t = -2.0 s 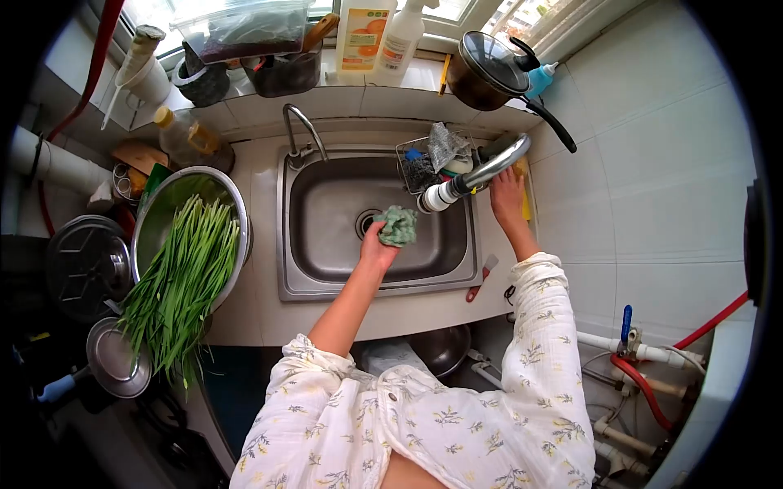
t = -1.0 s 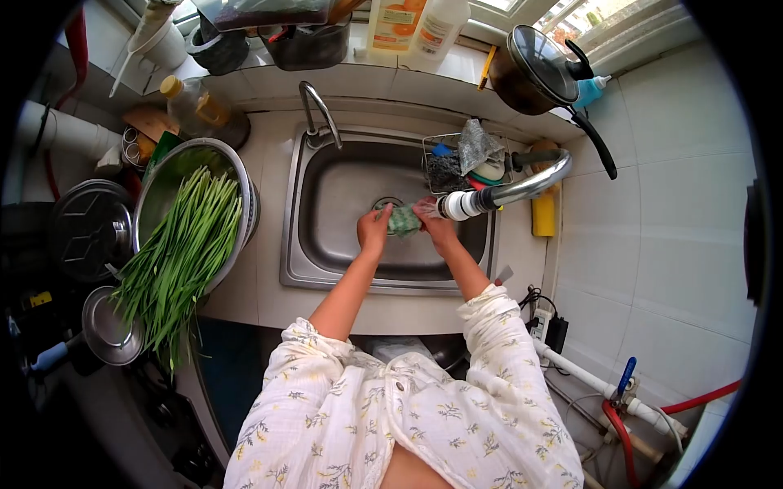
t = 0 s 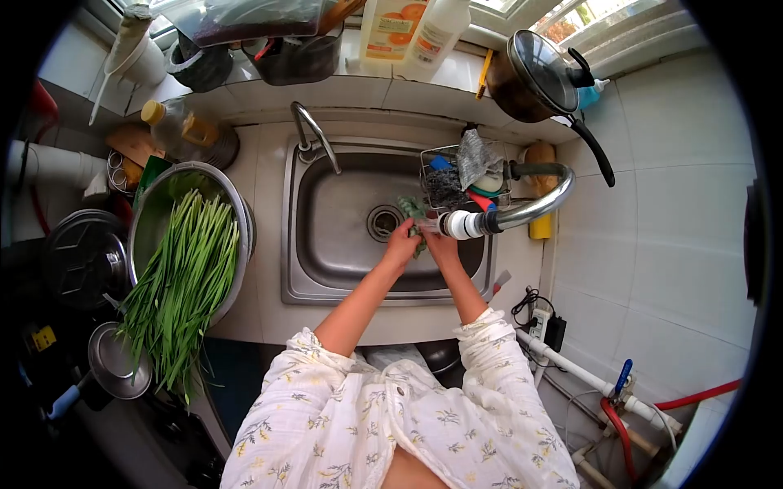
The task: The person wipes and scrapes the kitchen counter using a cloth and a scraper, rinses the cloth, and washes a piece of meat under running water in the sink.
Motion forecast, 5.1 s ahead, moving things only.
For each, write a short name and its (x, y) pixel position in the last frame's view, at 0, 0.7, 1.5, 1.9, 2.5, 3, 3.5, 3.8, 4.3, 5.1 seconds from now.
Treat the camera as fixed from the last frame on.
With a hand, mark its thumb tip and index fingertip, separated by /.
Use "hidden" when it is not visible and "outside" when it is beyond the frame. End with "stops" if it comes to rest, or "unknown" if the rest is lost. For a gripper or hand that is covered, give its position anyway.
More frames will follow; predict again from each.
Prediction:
green and white striped cloth: (415, 220) (405, 237) hidden hidden (410, 227) (425, 226) (425, 226) (420, 229) (409, 233) (408, 235)
left hand: (420, 233)/(417, 217) (396, 214)/(404, 215) (409, 214)/(410, 205) (416, 213)/(418, 206) (410, 208)/(414, 204) (416, 204)/(420, 209) (417, 209)/(420, 210) (410, 207)/(418, 212) (401, 231)/(397, 224) (410, 232)/(401, 228)
right hand: (420, 226)/(426, 217) (416, 236)/(417, 230) (414, 223)/(415, 211) (418, 217)/(419, 206) (414, 228)/(414, 214) (443, 231)/(449, 219) (444, 240)/(445, 233) (418, 237)/(425, 231) (436, 229)/(439, 221) (423, 234)/(427, 226)

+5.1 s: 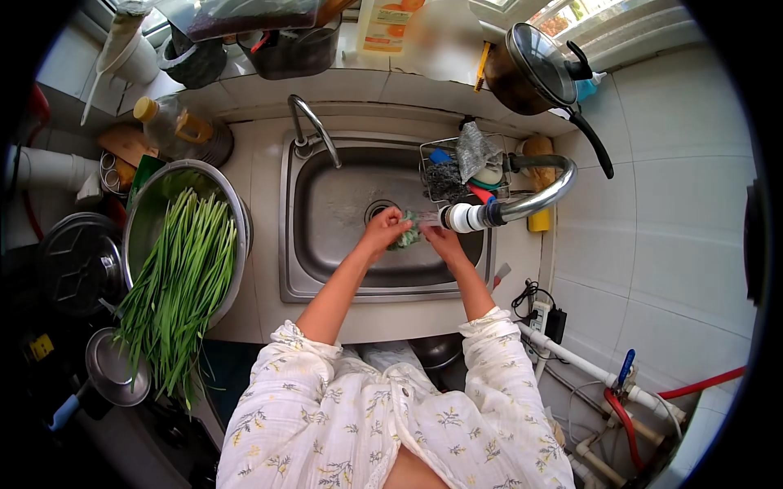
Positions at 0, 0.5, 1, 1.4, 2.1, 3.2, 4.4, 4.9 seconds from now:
green and white striped cloth: (407, 230) (412, 216) (422, 226) (430, 233) (420, 236) (408, 223) (411, 213) hidden
left hand: (410, 226)/(401, 223) (408, 217)/(410, 207) (422, 235)/(420, 218) (407, 224)/(409, 213) (402, 253)/(398, 238) (402, 210)/(410, 216) (407, 202)/(410, 193) (443, 196)/(436, 186)
right hand: (423, 228)/(426, 220) (434, 221)/(437, 212) (436, 224)/(441, 212) (448, 223)/(450, 213) (457, 221)/(461, 210) (412, 237)/(414, 223) (419, 220)/(424, 209) (441, 213)/(439, 206)

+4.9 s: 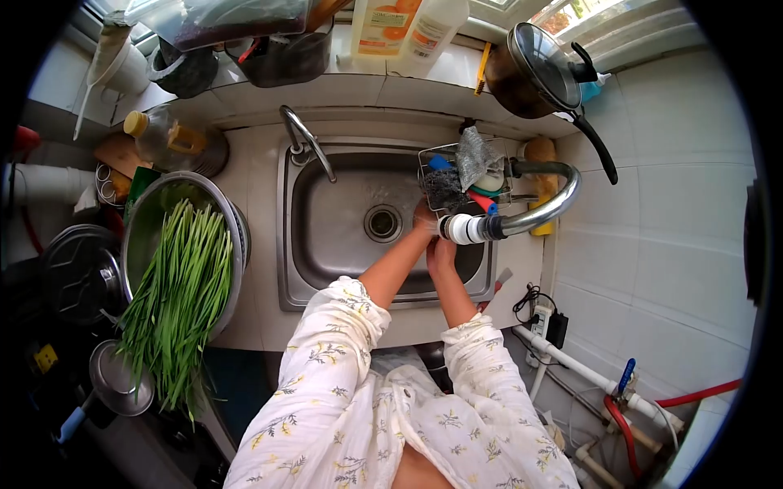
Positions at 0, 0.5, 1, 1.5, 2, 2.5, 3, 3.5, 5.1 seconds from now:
green and white striped cloth: hidden hidden hidden (427, 231) (424, 221) (422, 223) (423, 227) (427, 231) (418, 263)
left hand: (443, 201)/(436, 190) (417, 215)/(410, 201) (407, 206)/(412, 200) (424, 216)/(424, 207) (413, 201)/(425, 205) (416, 204)/(422, 207) (422, 215)/(423, 206) (425, 206)/(433, 205) (430, 205)/(417, 244)
right hand: (441, 220)/(439, 212) (414, 197)/(410, 191) (410, 215)/(412, 199) (433, 224)/(436, 212) (444, 243)/(448, 227) (450, 263)/(450, 251) (444, 271)/(445, 255) (470, 250)/(468, 241) (418, 261)/(416, 252)

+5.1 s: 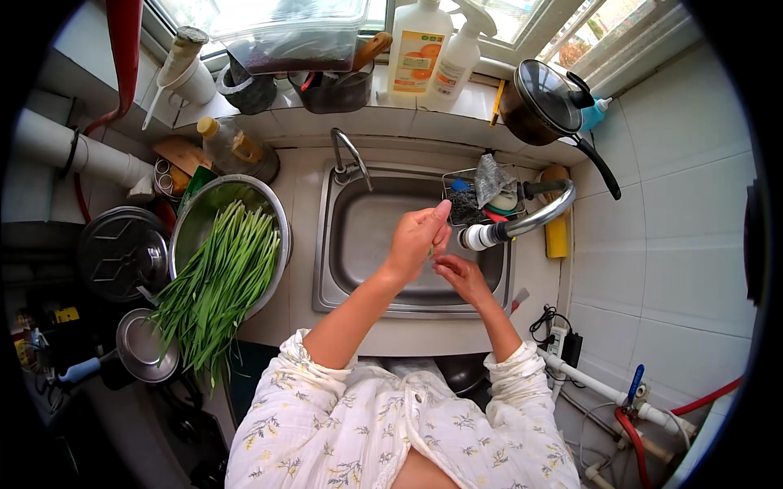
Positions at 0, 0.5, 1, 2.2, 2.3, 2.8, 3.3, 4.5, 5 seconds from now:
green and white striped cloth: (433, 248) hidden hidden (388, 298) (412, 308) (518, 333) (542, 203) stops
left hand: (444, 205)/(434, 237) (391, 270)/(395, 264) (405, 265)/(403, 263) (363, 313)/(351, 291) (411, 325)/(405, 294) (492, 308)/(489, 298) (532, 152)/(511, 131) (270, 449)/(274, 444) outside
right hand: (439, 268)/(438, 261) (431, 280)/(434, 266) (428, 271)/(432, 261) (452, 307)/(451, 302) (447, 311)/(452, 308) (577, 313)/(571, 311) (577, 220)/(576, 218) (370, 346)/(369, 331) (260, 469)/(256, 465)

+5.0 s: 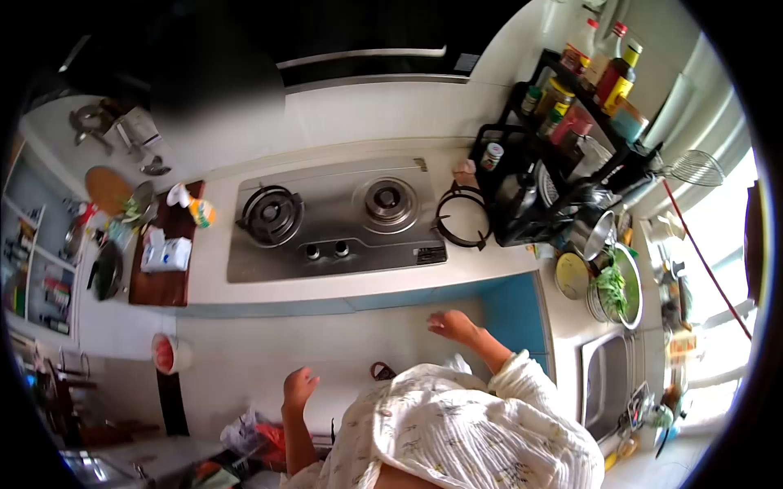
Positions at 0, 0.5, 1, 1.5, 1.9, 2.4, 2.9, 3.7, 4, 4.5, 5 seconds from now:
pink cloth: (465, 172) (465, 173) (464, 162) (495, 288) (519, 384) (584, 408) (595, 400) (595, 402) stops
left hand: (321, 380)/(311, 373) (327, 356)/(321, 349) (337, 299)/(336, 292) (473, 255)/(487, 233) (554, 367)/(551, 371) (615, 384)/(614, 388) (621, 387)/(617, 400) (629, 380)/(623, 401) (619, 386)/(613, 395) (610, 393)/(610, 398) (618, 390)/(616, 391)
right hand: (434, 329)/(432, 323) (464, 177)/(464, 176) (463, 151)/(461, 155) (523, 269)/(520, 263) (572, 392)/(566, 386) (625, 414)/(618, 410) (622, 399)/(624, 396) (622, 428)/(627, 426) (609, 403)/(612, 404) (610, 399)/(609, 399) (615, 395)/(615, 394)

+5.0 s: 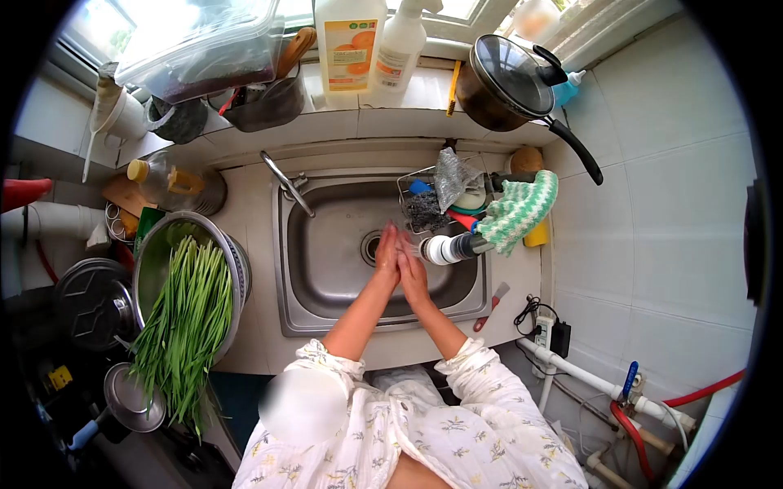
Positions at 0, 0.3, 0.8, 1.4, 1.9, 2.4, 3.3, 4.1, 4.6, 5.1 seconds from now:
pink cloth: (410, 252) (409, 251) (410, 254) (410, 257) (410, 251) (386, 260) (367, 270) (366, 201) (365, 19) (373, 6)
left hand: (396, 233)/(399, 225) (400, 238)/(404, 228) (401, 238)/(410, 233) (412, 246)/(415, 236) (407, 228)/(416, 231) (372, 217)/(378, 240) (337, 263)/(344, 257) (310, 176)/(354, 153) outside outside
right hand: (400, 249)/(403, 234) (404, 250)/(406, 236) (405, 251)/(407, 243) (419, 249)/(426, 236) (502, 232)/(506, 224) (494, 234)/(494, 226) (385, 265)/(384, 263) (402, 227)/(403, 213) outside outside

